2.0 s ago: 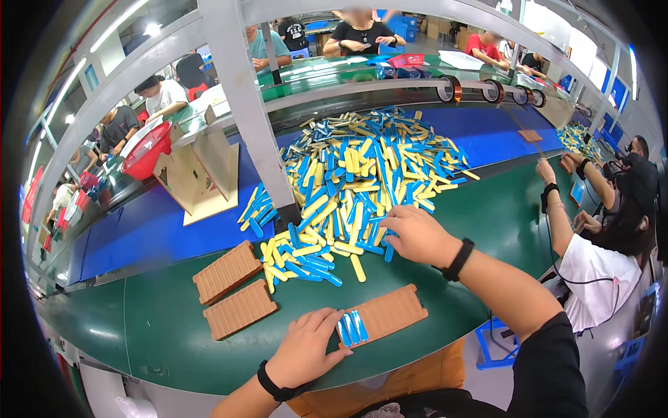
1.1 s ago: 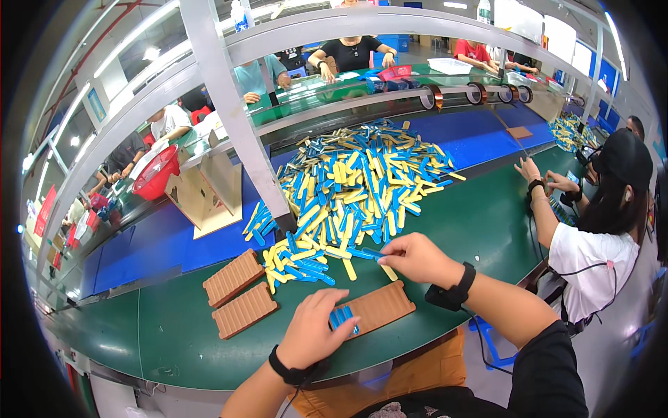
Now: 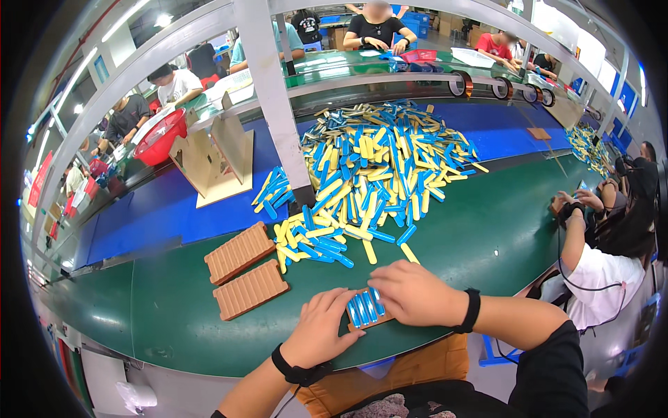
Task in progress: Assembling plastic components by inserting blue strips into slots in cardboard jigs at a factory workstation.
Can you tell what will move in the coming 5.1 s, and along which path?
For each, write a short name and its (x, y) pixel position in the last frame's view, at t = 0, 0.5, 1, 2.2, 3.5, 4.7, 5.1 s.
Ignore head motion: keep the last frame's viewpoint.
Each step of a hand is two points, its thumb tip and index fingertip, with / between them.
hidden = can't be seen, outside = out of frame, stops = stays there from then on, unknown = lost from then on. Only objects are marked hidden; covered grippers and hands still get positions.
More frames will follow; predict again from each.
blue and yellow plastic strip: (409, 253) (409, 253) (405, 251) (382, 298) stops
blue and yellow plastic strip: (369, 252) (369, 252) (369, 252) (365, 261) (393, 304) hidden hidden
blue and yellow plastic strip: (406, 235) (406, 235) (406, 235) (406, 235) hidden (399, 295) (399, 295)
left hand: (359, 335)/(352, 292) (357, 335)/(352, 294) (358, 335)/(351, 294) (365, 264)/(369, 258) (388, 330)/(397, 315) (391, 330)/(391, 305) (396, 339)/(397, 304)
right hand: (385, 301)/(376, 285) (399, 282)/(401, 266) (412, 263)/(417, 258) (382, 342)/(383, 306) (414, 297)/(411, 290) (393, 249)/(396, 236) (398, 250)/(400, 241)

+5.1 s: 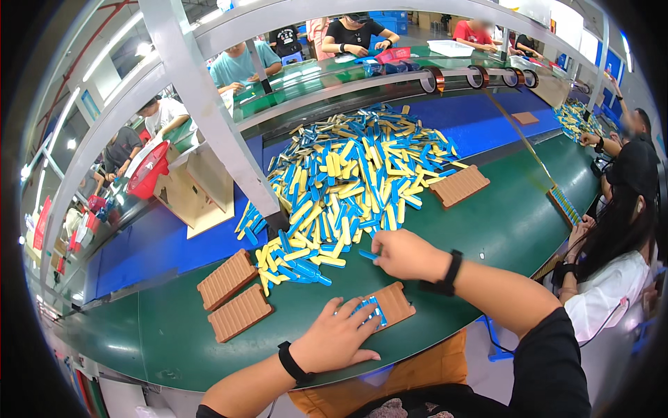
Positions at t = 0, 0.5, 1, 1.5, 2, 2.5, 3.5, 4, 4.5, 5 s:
blue and yellow plastic strip: (368, 255) (390, 311) (382, 307) (385, 307) stops
blue and yellow plastic strip: hidden hidden hidden hidden (391, 228) (395, 233) (391, 304) stops
blue and yellow plastic strip: hidden hidden hidden hidden (319, 279) (319, 279) (319, 279) (321, 275) (357, 276) (413, 300)
left hand: (378, 353)/(377, 319) (350, 360)/(345, 323) (335, 364)/(320, 318) (338, 364)/(324, 319) (339, 364)/(325, 320) (338, 362)/(325, 320) (330, 329)/(323, 296) (316, 282)/(321, 272) (351, 280)/(348, 276) (346, 347)/(343, 310)
right hand: (377, 264)/(378, 255) (399, 331)/(392, 311) (396, 333)/(390, 311) (378, 311)/(379, 305) (390, 236)/(396, 234) (400, 239)/(410, 239) (408, 332)/(398, 308) (402, 317)/(393, 295) (384, 296)/(381, 270) (421, 314)/(419, 307)

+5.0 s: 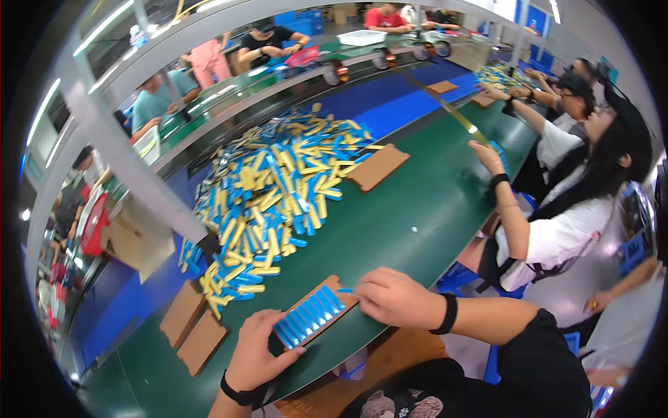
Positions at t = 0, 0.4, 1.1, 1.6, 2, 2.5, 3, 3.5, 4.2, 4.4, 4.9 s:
brown slotted cardboard jig: (313, 316) (309, 316) (311, 312) (305, 319) (309, 318) (325, 309) (433, 186) (433, 170) (433, 170) (434, 167) (422, 164)
brown slotted cardboard jig: (377, 167) (377, 167) (377, 167) (377, 167) (377, 167) (377, 167) (377, 167) (378, 166) (329, 265) stops
left hand: (300, 351)/(284, 317) (290, 362)/(277, 322) (282, 368)/(271, 319) (283, 364)/(265, 320) (288, 365)/(267, 321) (303, 352)/(285, 305) (422, 219)/(406, 181) (372, 193)/(356, 164) (327, 302)/(304, 264) (328, 306)/(305, 263) (324, 308)/(300, 264)
right hand: (360, 302)/(354, 296) (350, 313)/(341, 298) (352, 318)/(350, 277) (328, 345)/(335, 308) (334, 345)/(332, 308) (364, 339)/(364, 304) (377, 333)/(370, 317) (376, 337)/(370, 319) (409, 206)/(437, 181) (419, 191)/(447, 172) (441, 174)/(444, 150)

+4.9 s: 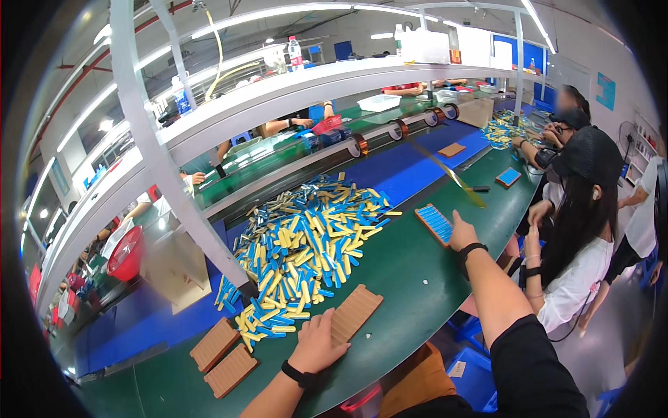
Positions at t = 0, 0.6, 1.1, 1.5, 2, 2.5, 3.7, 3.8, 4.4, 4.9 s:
brown slotted cardboard jig: (353, 315) (343, 350) (343, 363) stops
left hand: (347, 346)/(329, 310) (330, 385)/(320, 348) (321, 398)/(302, 370) (324, 397)/(300, 372) (316, 399)/(294, 371) (324, 397)/(298, 372) (321, 395)/(296, 374) (321, 396)/(296, 374) (328, 398)/(299, 372) (328, 399)/(300, 374)
right hand: (453, 232)/(455, 210) (381, 353)/(363, 314) (374, 376)/(370, 341) (373, 377)/(373, 346) (373, 376)/(374, 346) (372, 375)/(373, 344) (414, 394)/(411, 384) (413, 394)/(410, 384) (408, 396)/(407, 385) (393, 401)/(390, 390)

